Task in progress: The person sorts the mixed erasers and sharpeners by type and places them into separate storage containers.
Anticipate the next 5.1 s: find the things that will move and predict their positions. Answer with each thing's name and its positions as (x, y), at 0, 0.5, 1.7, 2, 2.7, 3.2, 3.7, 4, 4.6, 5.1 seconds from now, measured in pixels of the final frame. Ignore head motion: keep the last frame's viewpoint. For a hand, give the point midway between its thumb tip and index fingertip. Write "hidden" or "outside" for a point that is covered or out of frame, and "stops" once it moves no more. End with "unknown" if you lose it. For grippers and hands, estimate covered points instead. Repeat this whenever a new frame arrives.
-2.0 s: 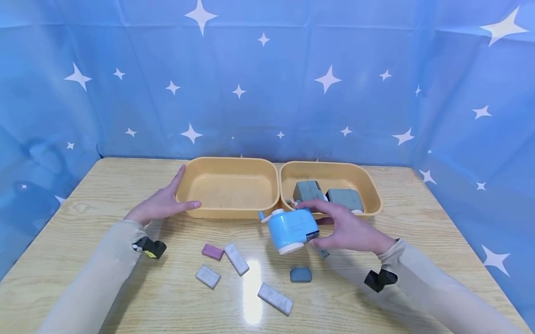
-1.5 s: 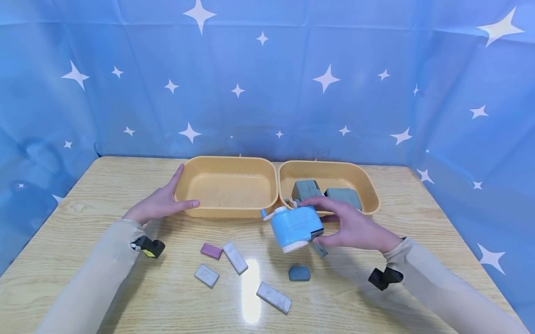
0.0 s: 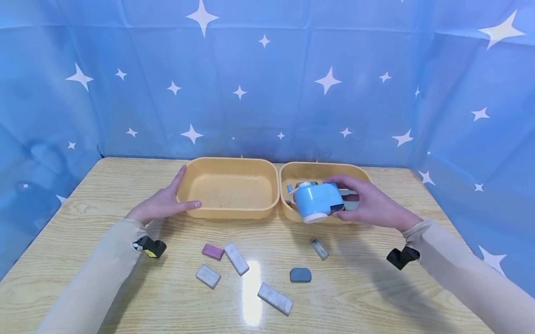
blue hand-crank pencil sharpener: (318, 200) (323, 191) (336, 174) (336, 173) (338, 169) (338, 174) (329, 177) stops
right hand: (336, 200) (340, 188) (353, 172) (352, 171) (355, 168) (354, 171) (352, 167) (350, 168) (337, 180) (332, 186)

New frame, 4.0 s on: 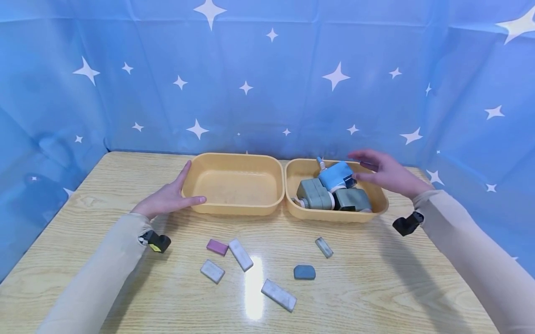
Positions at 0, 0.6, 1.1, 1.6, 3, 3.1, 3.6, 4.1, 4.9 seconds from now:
right hand: (357, 167) (344, 179) (339, 184) (335, 196) (330, 245) stops

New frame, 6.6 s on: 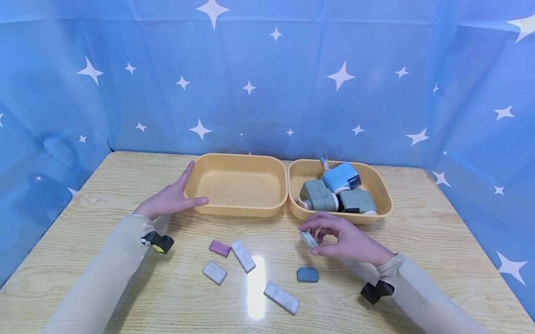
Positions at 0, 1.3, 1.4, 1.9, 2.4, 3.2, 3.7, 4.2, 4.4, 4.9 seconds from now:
small gray-green eraser: (308, 239) (288, 221) (287, 219) (284, 208) (278, 195) (259, 182) (248, 170) (251, 196) stops
right hand: (313, 240) (291, 223) (289, 221) (286, 209) (281, 197) (261, 185) (251, 172) (249, 176) (249, 177) (259, 192)

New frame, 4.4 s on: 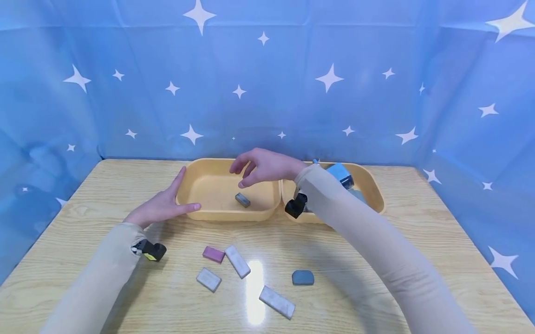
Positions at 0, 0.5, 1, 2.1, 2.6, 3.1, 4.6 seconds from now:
long white eraser: (277, 302) (277, 302) (277, 302) (277, 302) (277, 302) (277, 302) (274, 289)
right hand: (241, 180) (251, 196) (262, 215) (284, 274) (284, 294) (282, 301) (278, 293)

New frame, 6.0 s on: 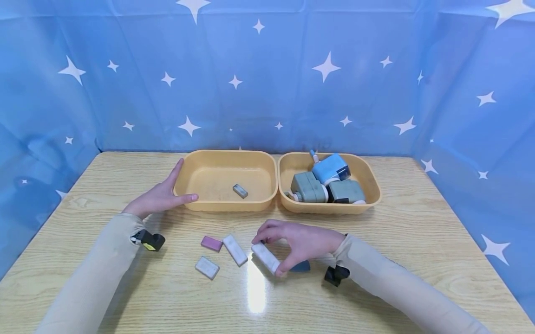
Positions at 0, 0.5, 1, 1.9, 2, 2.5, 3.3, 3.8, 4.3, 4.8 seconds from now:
long white eraser: (266, 258) (268, 251) (266, 241) (262, 226) (261, 224) (259, 215) (252, 203) (247, 197) (243, 190) (245, 181)
right hand: (270, 260) (271, 253) (270, 244) (266, 229) (265, 227) (262, 218) (256, 206) (251, 200) (248, 192) (249, 183)

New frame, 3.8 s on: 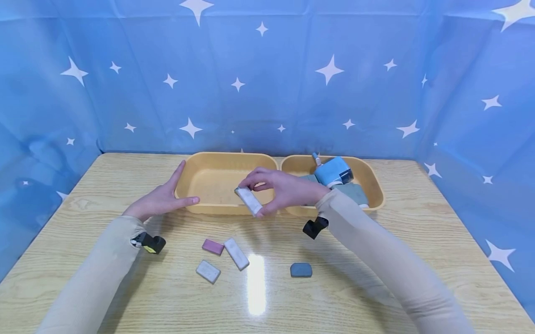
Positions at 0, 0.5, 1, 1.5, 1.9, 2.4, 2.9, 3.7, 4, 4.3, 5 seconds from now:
long white eraser: (250, 200) (246, 194) (247, 185) (249, 177) (251, 174) (258, 194) stops
right hand: (253, 203) (250, 195) (251, 186) (253, 179) (256, 176) (254, 170) (253, 175) (257, 194) (256, 200) (257, 207) (267, 223)

